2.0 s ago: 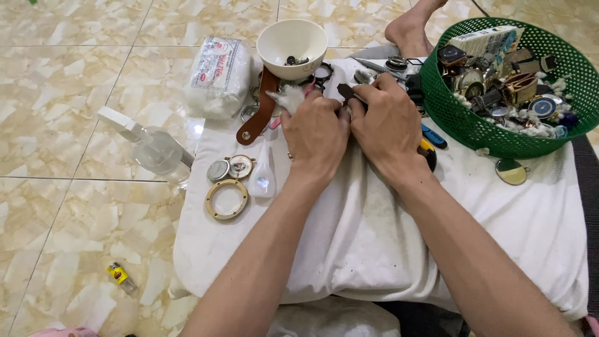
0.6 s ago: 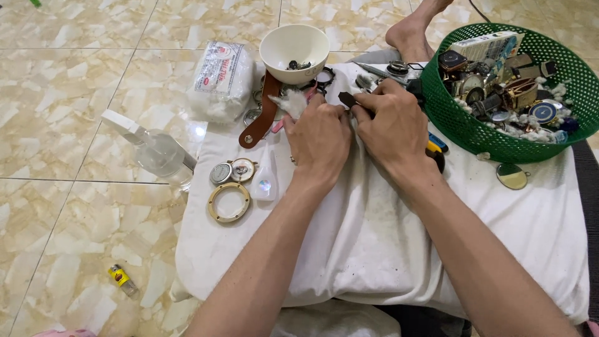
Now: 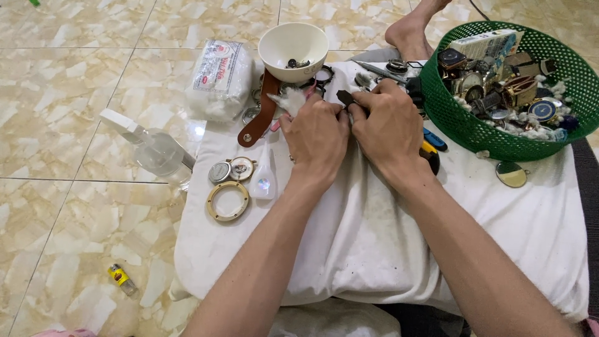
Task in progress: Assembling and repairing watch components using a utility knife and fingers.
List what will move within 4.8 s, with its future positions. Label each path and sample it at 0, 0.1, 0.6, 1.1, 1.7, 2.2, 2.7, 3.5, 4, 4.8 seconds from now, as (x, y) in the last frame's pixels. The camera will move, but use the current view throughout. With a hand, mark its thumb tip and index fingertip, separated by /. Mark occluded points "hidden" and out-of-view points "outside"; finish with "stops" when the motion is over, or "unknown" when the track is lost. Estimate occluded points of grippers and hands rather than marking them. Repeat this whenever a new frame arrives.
yellow and black utility knife: (390, 132) (391, 131) (403, 126) (397, 131) stops
gold metal-link watch: (344, 111) (345, 111) (341, 113) (332, 112) (327, 116) (328, 113) (329, 114) (328, 112) (336, 114) (340, 117)
left hand: (341, 112)/(345, 113) (342, 113)/(345, 114) (337, 120)/(335, 117) (333, 114)/(331, 109) (335, 120)/(326, 103) (333, 123)/(333, 106) (330, 123)/(330, 112) (331, 118)/(325, 90) (334, 119)/(335, 102) (341, 124)/(332, 111)
right hand: (353, 105)/(353, 96) (353, 104)/(354, 94) (368, 100)/(370, 91) (361, 105)/(361, 96) (356, 110)/(356, 104) (363, 107)/(365, 101) (361, 101)/(360, 98) (360, 101)/(364, 93) (361, 104)/(359, 99) (364, 106)/(358, 103)

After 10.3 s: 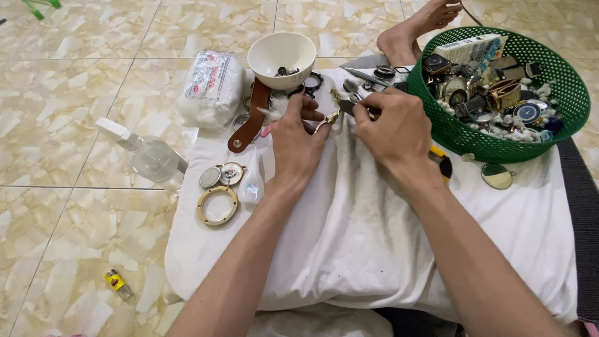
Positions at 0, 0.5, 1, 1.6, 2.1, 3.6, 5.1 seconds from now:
yellow and black utility knife: (398, 139) (396, 154) stops
metal tweezers: hidden (368, 107) (368, 109) (357, 101) (359, 112) (351, 116) (358, 110)
right hand: (361, 105)/(359, 106) (376, 113)/(379, 106) (372, 117)/(377, 113) (366, 109)/(361, 102) (364, 112)/(358, 111) (352, 117)/(345, 111) (366, 109)/(358, 106)

